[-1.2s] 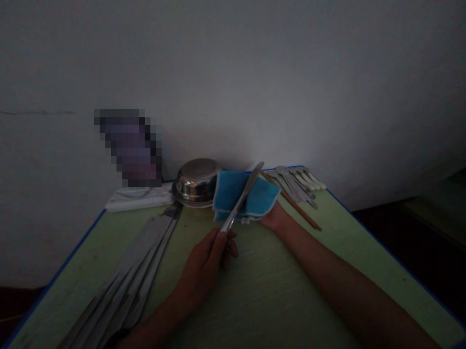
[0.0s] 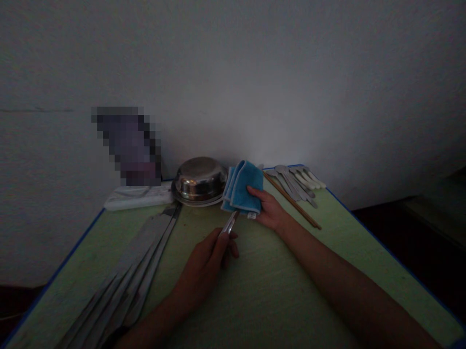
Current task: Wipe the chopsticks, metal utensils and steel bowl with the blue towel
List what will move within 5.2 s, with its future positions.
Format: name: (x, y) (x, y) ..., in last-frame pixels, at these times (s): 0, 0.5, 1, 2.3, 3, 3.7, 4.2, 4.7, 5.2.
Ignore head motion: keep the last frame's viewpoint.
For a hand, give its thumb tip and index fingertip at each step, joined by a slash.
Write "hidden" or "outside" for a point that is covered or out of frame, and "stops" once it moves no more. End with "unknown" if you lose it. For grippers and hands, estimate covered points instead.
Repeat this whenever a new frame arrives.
blue towel: (243, 189) (243, 191) (229, 205) (260, 187) (246, 197) (252, 189) (235, 201) (267, 182) (263, 186)
steel table knife: (234, 217) (233, 218) (223, 233) (243, 226) (236, 231) (240, 221) (228, 232) (250, 212) (246, 213)
left hand: (231, 233)/(238, 242) (230, 233)/(237, 241) (231, 231)/(233, 256) (238, 254)/(235, 270) (239, 250)/(237, 255) (235, 240)/(237, 248) (233, 239)/(237, 231) (233, 238)/(234, 257) (231, 239)/(231, 257)
right hand: (246, 189)/(240, 184) (250, 183)/(242, 182) (229, 204)/(225, 204) (258, 186)/(259, 190) (250, 189)/(243, 196) (257, 177)/(252, 184) (242, 188)/(233, 194) (272, 173)/(268, 177) (269, 180)/(261, 185)

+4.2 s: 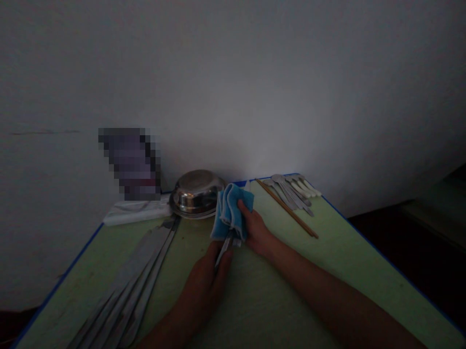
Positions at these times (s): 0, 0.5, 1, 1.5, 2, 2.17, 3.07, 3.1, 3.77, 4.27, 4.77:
blue towel: (232, 213) (263, 193) (260, 196) (249, 201) (258, 190) (256, 183) (241, 224) (245, 223) (288, 219) (261, 232) (274, 218)
steel table knife: (226, 244) (247, 224) (243, 225) (236, 230) (249, 230) (247, 228) (243, 211) (244, 211) (219, 215) (225, 225) (233, 211)
left hand: (231, 251)/(235, 243) (231, 251)/(232, 270) (229, 252)/(229, 270) (231, 250)/(229, 268) (242, 263)/(238, 283) (239, 263)/(238, 285) (220, 187)/(182, 227) (222, 186)/(180, 228) (165, 222)/(163, 235) (216, 223)/(210, 242) (189, 211)/(185, 225)
right hand: (239, 200)/(230, 206) (268, 183)/(265, 188) (266, 190)/(258, 196) (258, 193)/(244, 201) (261, 181)/(261, 193) (256, 178)/(255, 191) (237, 213)/(231, 217) (238, 212)/(231, 217) (280, 214)/(276, 216) (250, 226)/(262, 231) (267, 214)/(270, 220)

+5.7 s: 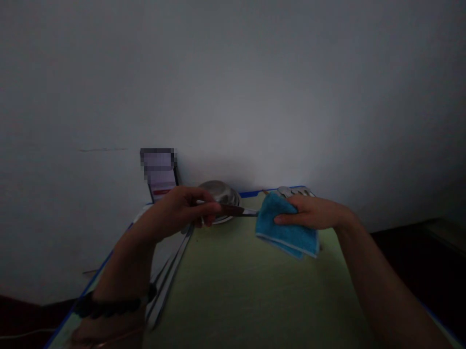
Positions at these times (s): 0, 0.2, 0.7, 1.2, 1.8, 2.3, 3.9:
blue towel: (285, 226) (272, 226) (266, 246) (267, 257) (267, 257) (267, 257) (241, 281)
steel table knife: (249, 212) (245, 207) (188, 198) (215, 188) (288, 211) (286, 215) (274, 214)
left hand: (219, 207)/(216, 215) (218, 195)/(216, 198) (155, 159)/(154, 157) unknown
right hand: (277, 222)/(282, 227) (266, 223)/(269, 227) (260, 246)/(264, 242) (246, 224)/(237, 210) (285, 219)/(287, 223) (283, 220)/(272, 213) (227, 282)/(217, 252)

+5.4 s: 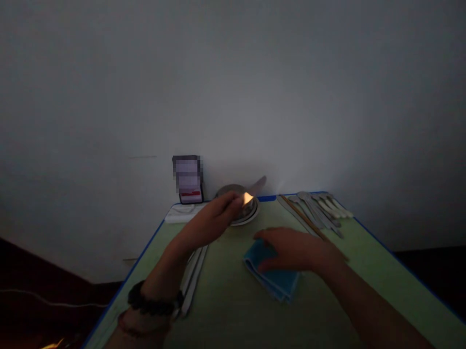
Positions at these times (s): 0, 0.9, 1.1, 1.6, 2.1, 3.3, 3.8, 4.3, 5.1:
blue towel: (271, 271) (289, 222) (289, 224) (303, 223) (296, 222) (294, 211) (300, 220) (301, 226) (282, 234)
steel table knife: (224, 213) (245, 217) (257, 218) (268, 222) (283, 232) (292, 247) (272, 234) (277, 241) (279, 256)
left hand: (242, 200)/(241, 212) (251, 224)/(254, 226) (262, 222)/(264, 232) (276, 209)/(274, 212) (283, 237)/(283, 232) (288, 268)/(287, 256) (267, 242)/(262, 263) (274, 254)/(276, 271) (282, 265)/(282, 269)
right hand: (260, 274)/(253, 242) (297, 217)/(280, 208) (304, 213)/(295, 204) (317, 209)/(309, 208) (320, 211)/(305, 218) (304, 216)/(303, 214) (305, 215)/(301, 214) (314, 222)/(308, 225) (297, 221)/(291, 221)

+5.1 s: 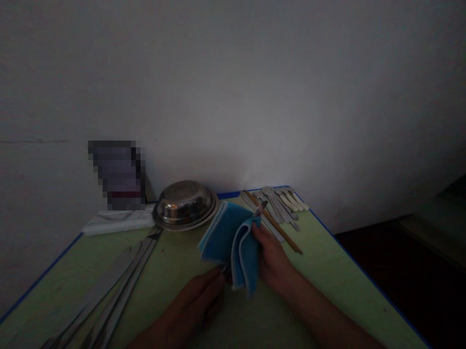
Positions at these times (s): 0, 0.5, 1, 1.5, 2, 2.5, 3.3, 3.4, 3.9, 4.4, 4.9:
blue towel: (232, 242) (241, 233) (254, 239) (245, 249) (245, 246) (244, 246) (251, 253) (250, 252) (247, 223) stops
steel table knife: (226, 269) (230, 258) (234, 249) (219, 251) (216, 251) (217, 247) (227, 248) (230, 247) (233, 255) (235, 267) (240, 261)
left hand: (227, 281)/(230, 283) (227, 273)/(233, 284) (225, 270)/(233, 284) (218, 259)/(224, 270) (216, 259)/(223, 269) (216, 259)/(221, 269) (223, 267)/(227, 280) (223, 269)/(228, 281) (226, 274)/(233, 289) (226, 283)/(233, 293) (225, 291)/(233, 298)
right hand: (250, 224)/(245, 224) (260, 216)/(253, 216) (277, 215)/(249, 223) (269, 216)/(267, 212) (248, 272)/(250, 259) (252, 255)/(251, 255) (267, 240)/(265, 234) (265, 236)/(264, 231) (274, 213)/(273, 211) (261, 218)/(256, 213) (262, 218)/(256, 217)

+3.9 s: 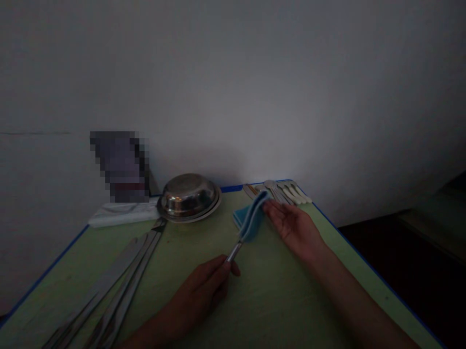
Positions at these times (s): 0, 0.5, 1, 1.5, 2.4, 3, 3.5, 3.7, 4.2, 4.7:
blue towel: (251, 215) (252, 220) (252, 218) (271, 216) (294, 228) (277, 238) (261, 224) (255, 220) stops
steel table knife: (238, 245) (240, 257) (245, 252) (252, 250) (261, 250) (253, 258) (254, 253) stops
left hand: (232, 263)/(238, 277) (232, 272)/(239, 281) (231, 279)/(238, 287) (237, 280)/(240, 292) (239, 283)/(237, 301) (239, 282)/(241, 297) (241, 271)/(245, 284) (240, 271)/(245, 285) (243, 280)/(242, 296) (242, 280)/(240, 299)
right hand: (278, 204)/(277, 203) (265, 210)/(261, 205) (266, 210)/(260, 210) (274, 205)/(271, 212) (301, 204)/(291, 212) (285, 206)/(282, 229) unknown

